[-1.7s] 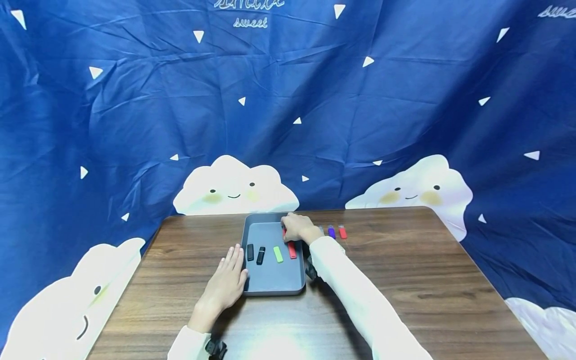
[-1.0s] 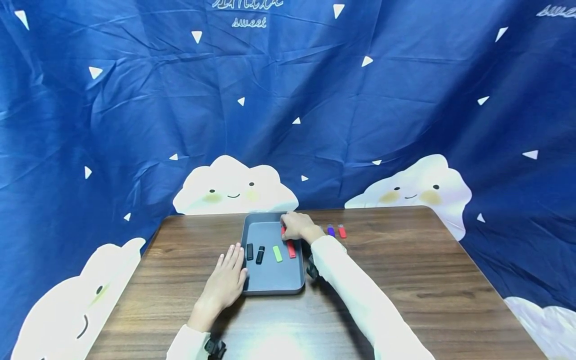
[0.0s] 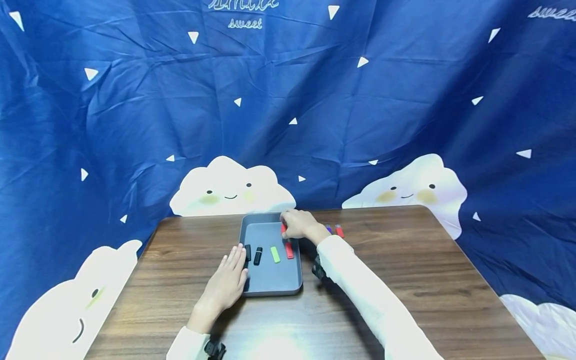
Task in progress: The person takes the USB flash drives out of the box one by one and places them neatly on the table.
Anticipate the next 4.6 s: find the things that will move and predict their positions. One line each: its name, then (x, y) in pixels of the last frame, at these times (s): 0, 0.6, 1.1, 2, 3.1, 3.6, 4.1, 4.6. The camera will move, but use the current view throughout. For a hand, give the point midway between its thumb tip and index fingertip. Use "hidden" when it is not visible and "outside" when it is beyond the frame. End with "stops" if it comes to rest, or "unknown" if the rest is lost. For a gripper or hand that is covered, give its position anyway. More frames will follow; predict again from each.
red USB flash drive: (284, 230) (287, 228) (295, 225) (305, 226) (320, 226) (330, 227) (339, 226) (344, 226)
right hand: (288, 228) (292, 226) (299, 225) (309, 224) (324, 226) (335, 226) (344, 226) (349, 226)

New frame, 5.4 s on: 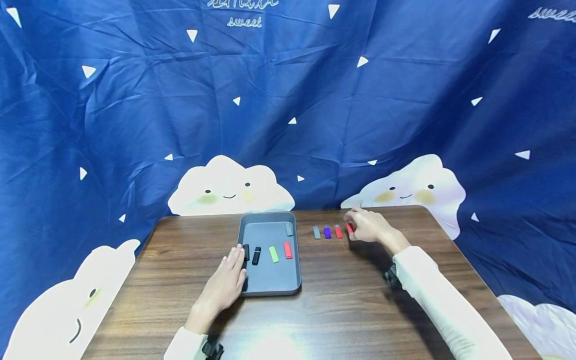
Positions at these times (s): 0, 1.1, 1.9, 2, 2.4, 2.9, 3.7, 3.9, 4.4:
right hand: (354, 227) (354, 228) (353, 230) (353, 230) (354, 231) (353, 230) (351, 226) (349, 223) (329, 218)

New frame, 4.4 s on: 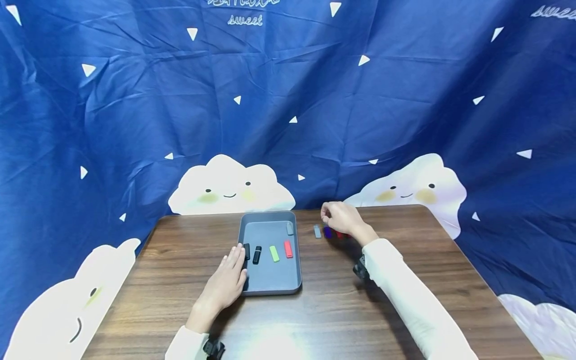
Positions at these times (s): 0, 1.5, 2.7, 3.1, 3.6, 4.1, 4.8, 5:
right hand: (330, 218) (300, 217) (296, 223) (296, 229) (297, 231) (296, 230) (293, 225) (292, 224)

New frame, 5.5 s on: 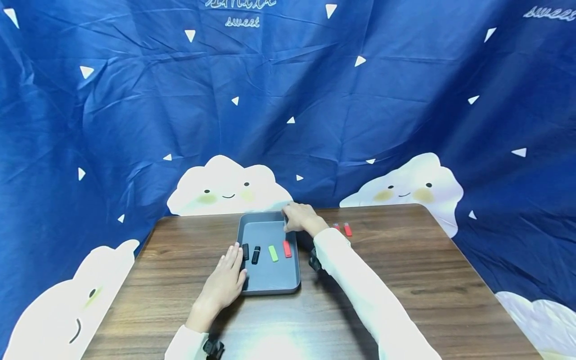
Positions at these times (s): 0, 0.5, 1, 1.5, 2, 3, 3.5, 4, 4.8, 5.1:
gray USB flash drive: (286, 220) (289, 219) (294, 218) (300, 218) (307, 217) (321, 218) (327, 217) (334, 217) (343, 218) (346, 218)
right hand: (290, 222) (293, 220) (297, 220) (302, 220) (311, 217) (323, 219) (329, 218) (336, 219) (345, 220) (349, 219)

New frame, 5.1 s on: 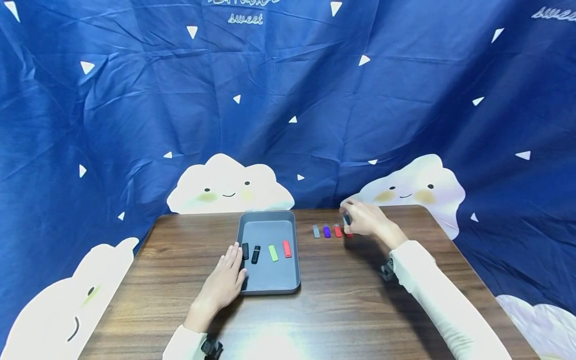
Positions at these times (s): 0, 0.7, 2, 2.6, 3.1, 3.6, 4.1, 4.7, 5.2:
gray USB flash drive: (347, 219) (355, 220) (364, 225) (364, 226) stops
right hand: (350, 220) (357, 221) (366, 225) (367, 227) (367, 229) (365, 229) stops

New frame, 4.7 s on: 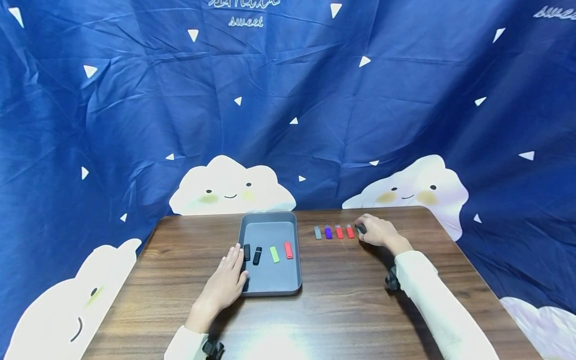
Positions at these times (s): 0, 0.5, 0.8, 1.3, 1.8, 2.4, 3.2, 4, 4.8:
right hand: (364, 229) (364, 228) (363, 226) (358, 226) (345, 225) (323, 225) (302, 226) (280, 235) (265, 239)

